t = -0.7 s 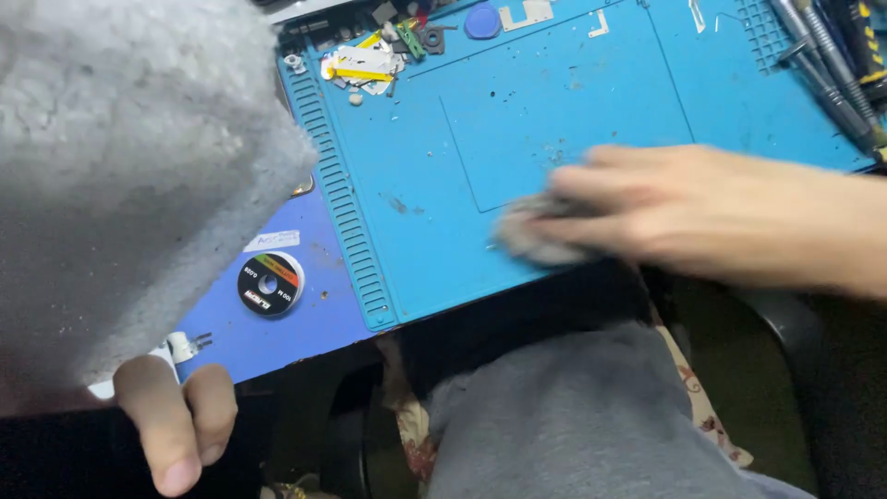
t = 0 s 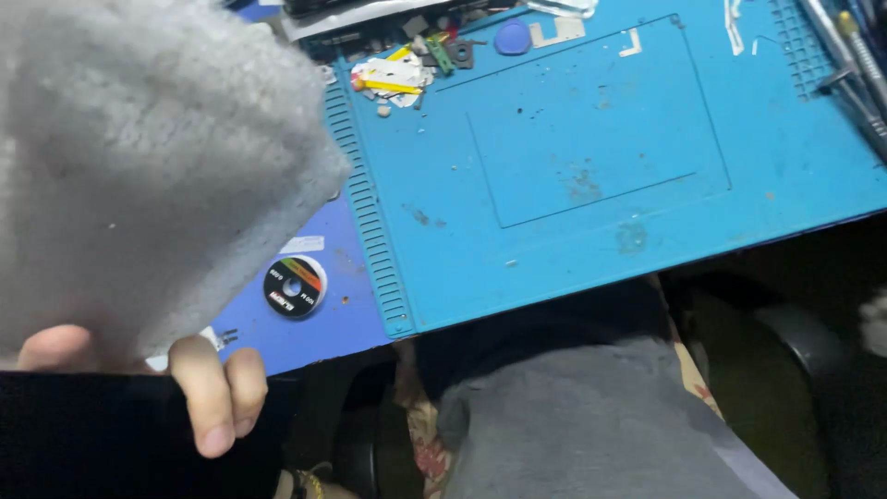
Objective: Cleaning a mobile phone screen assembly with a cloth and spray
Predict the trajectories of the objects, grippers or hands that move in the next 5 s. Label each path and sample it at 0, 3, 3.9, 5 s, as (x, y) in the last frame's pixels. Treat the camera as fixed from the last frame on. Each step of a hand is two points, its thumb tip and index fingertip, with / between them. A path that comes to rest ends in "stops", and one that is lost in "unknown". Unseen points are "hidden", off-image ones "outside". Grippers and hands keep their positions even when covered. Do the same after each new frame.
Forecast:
grey cleaning cloth: (874, 322) hidden outside (780, 274)
phone screen assembly with orange flex cable: hidden (478, 288) (575, 230) (555, 216)
right hand: (746, 274)/(599, 251) (762, 195)/(802, 44) (714, 295)/(708, 116) outside

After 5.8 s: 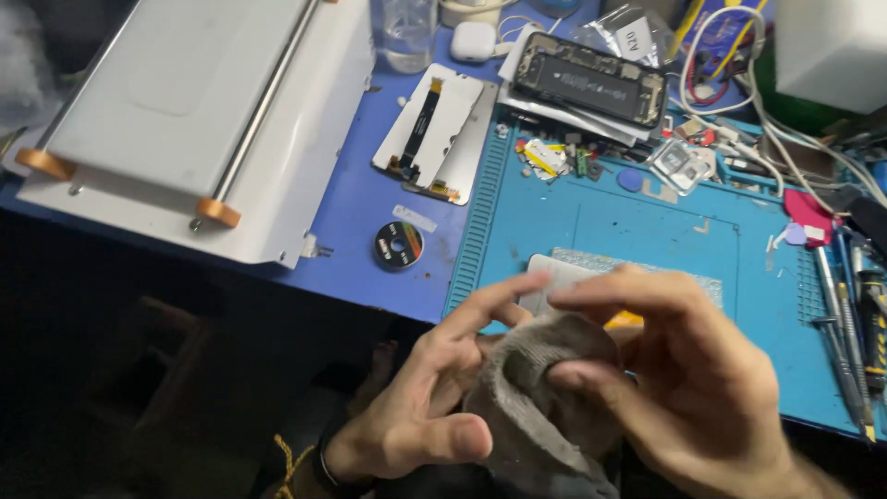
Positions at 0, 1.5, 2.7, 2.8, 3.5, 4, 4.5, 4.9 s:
grey cleaning cloth: (547, 402) (167, 472) (291, 409) (287, 405) (360, 379) (666, 457) (800, 427) (785, 419)
phone screen assembly with orange flex cable: (582, 294) (582, 294) (582, 294) (582, 294) (582, 294) (582, 294) (595, 317) (576, 323)
clear spray bottle: (406, 30) hidden hidden hidden hidden hidden hidden (494, 69)
left hand: (473, 420)/(520, 259) (187, 403)/(244, 358) (272, 377)/(299, 363) (273, 370)/(306, 351) (467, 432)/(480, 437) (636, 467)/(607, 434) (646, 366)/(642, 316) (631, 367)/(623, 273)

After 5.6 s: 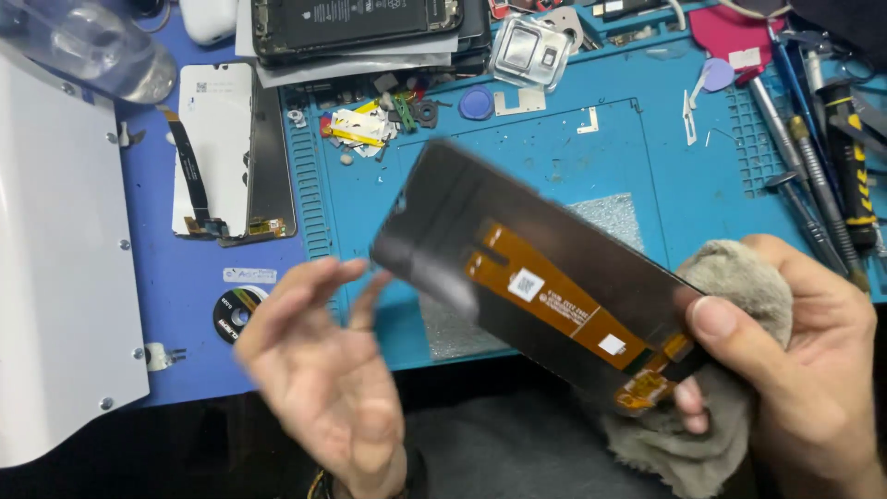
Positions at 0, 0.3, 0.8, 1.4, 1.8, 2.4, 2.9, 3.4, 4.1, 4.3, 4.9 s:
grey cleaning cloth: (714, 360) (622, 355) (645, 342) (650, 341) (650, 346) (644, 333) (649, 323) (641, 305) (629, 332) (621, 346) (661, 387)
phone screen assembly with orange flex cable: (538, 274) (456, 228) (457, 226) (469, 214) (481, 214) (473, 219) (489, 235) (501, 261) (480, 260) (471, 260) (464, 256)
left hand: (427, 429)/(325, 305) (526, 274)/(538, 257) (482, 228)/(483, 209) (513, 235)/(487, 208) (523, 247)/(471, 188) (528, 253)/(469, 185) (549, 274)/(484, 201) (539, 285)/(469, 213) (534, 301)/(465, 231) (539, 306)/(478, 242) (501, 284)/(449, 214)
right hand: (666, 309)/(683, 319) (602, 340)/(614, 313) (640, 321)/(651, 304) (609, 327)/(632, 340) (617, 335)/(625, 327) (606, 311)/(620, 318) (608, 301)/(621, 306) (592, 300)/(606, 308) (581, 309)/(599, 319) (586, 303)/(610, 320) (643, 333)/(630, 318)

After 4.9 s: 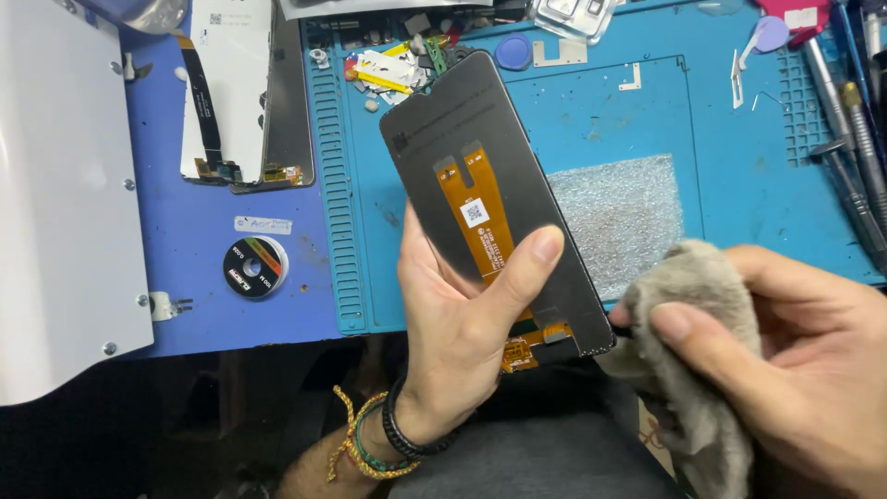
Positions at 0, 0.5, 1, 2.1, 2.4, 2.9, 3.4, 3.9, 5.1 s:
grey cleaning cloth: (693, 353) (669, 317) (659, 335) (656, 293) (644, 310) (648, 311) (643, 286) (685, 296) (657, 283)
phone screen assembly with orange flex cable: (493, 215) (521, 237) (512, 244) (526, 275) (513, 276) (524, 305) (527, 310) (528, 320) (537, 350)
left hand: (549, 233)/(490, 162) (584, 273)/(526, 200) (591, 289)/(538, 222) (537, 236)/(540, 234) (548, 217)/(535, 189) (498, 207)/(499, 218) (513, 211)/(488, 248) (512, 211)/(485, 249) (558, 254)/(519, 273)
right hand: (677, 299)/(661, 284) (614, 298)/(632, 308) (622, 285)/(633, 292) (615, 246)/(626, 247) (605, 263)/(624, 276) (604, 296)/(616, 299) (601, 249)/(615, 261) (668, 226)/(663, 220) (632, 237)/(658, 262)

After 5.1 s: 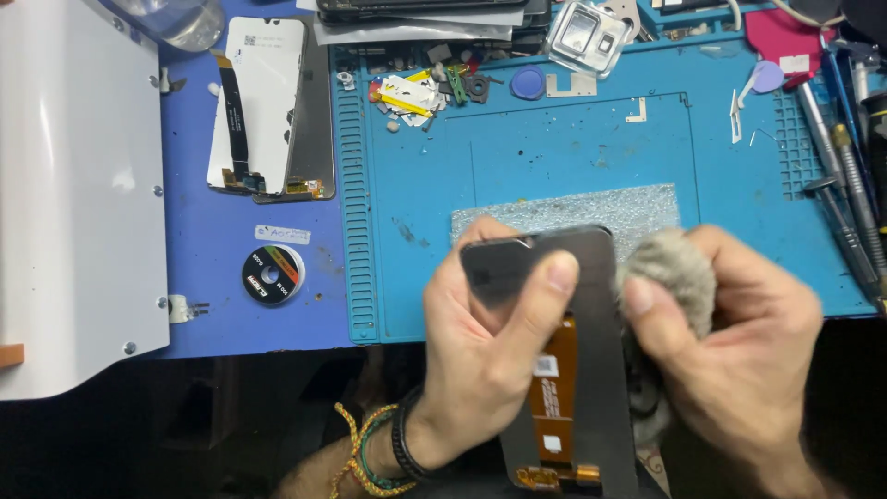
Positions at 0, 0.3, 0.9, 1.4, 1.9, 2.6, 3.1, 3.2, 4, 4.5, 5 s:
grey cleaning cloth: (665, 305) (653, 326) (670, 337) (661, 324) (699, 327) (696, 314) (649, 274) (654, 271) (609, 272) (595, 269) (597, 271)
phone screen assembly with orange flex cable: (554, 363) (545, 353) (550, 349) (544, 360) (551, 376) (549, 394) (542, 401) (541, 396) (517, 414) (508, 412) (502, 414)
left hand: (578, 273)/(538, 289) (571, 270)/(534, 291) (552, 246)/(542, 264) (559, 269)/(520, 289) (593, 313)/(597, 289) (584, 332)/(602, 313) (567, 328)/(594, 340) (573, 326)/(590, 343) (549, 343)/(558, 373) (539, 344)/(572, 367) (534, 347)/(507, 379)
right hand: (643, 261)/(666, 285) (637, 281)/(654, 299) (656, 271)/(649, 265) (635, 290)/(655, 306) (668, 275)/(685, 280) (646, 300)/(659, 305) (598, 285)/(614, 298) (601, 287)/(626, 299) (565, 304)/(592, 299) (542, 305)/(578, 304) (541, 305)/(577, 299)

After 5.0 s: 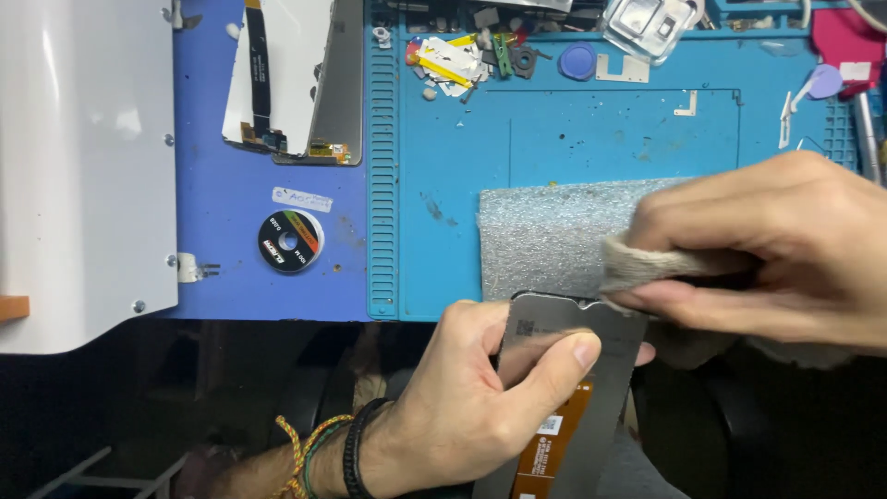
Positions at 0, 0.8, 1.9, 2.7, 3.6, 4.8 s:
grey cleaning cloth: (672, 272) (660, 278) (729, 270) (652, 280) (679, 296) (802, 353)
phone screen assembly with orange flex cable: (561, 409) (590, 421) (570, 418) (564, 412) (581, 429) (687, 237)
left hand: (600, 345)/(567, 374) (624, 355)/(548, 386) (582, 366)/(500, 397) (592, 350)/(515, 390) (632, 383)/(577, 411) (481, 312)/(570, 284)
right hand: (608, 301)/(642, 298) (604, 307)/(621, 302) (649, 309)/(666, 315) (615, 309)/(633, 312) (601, 318)/(644, 326) (793, 215)/(780, 228)

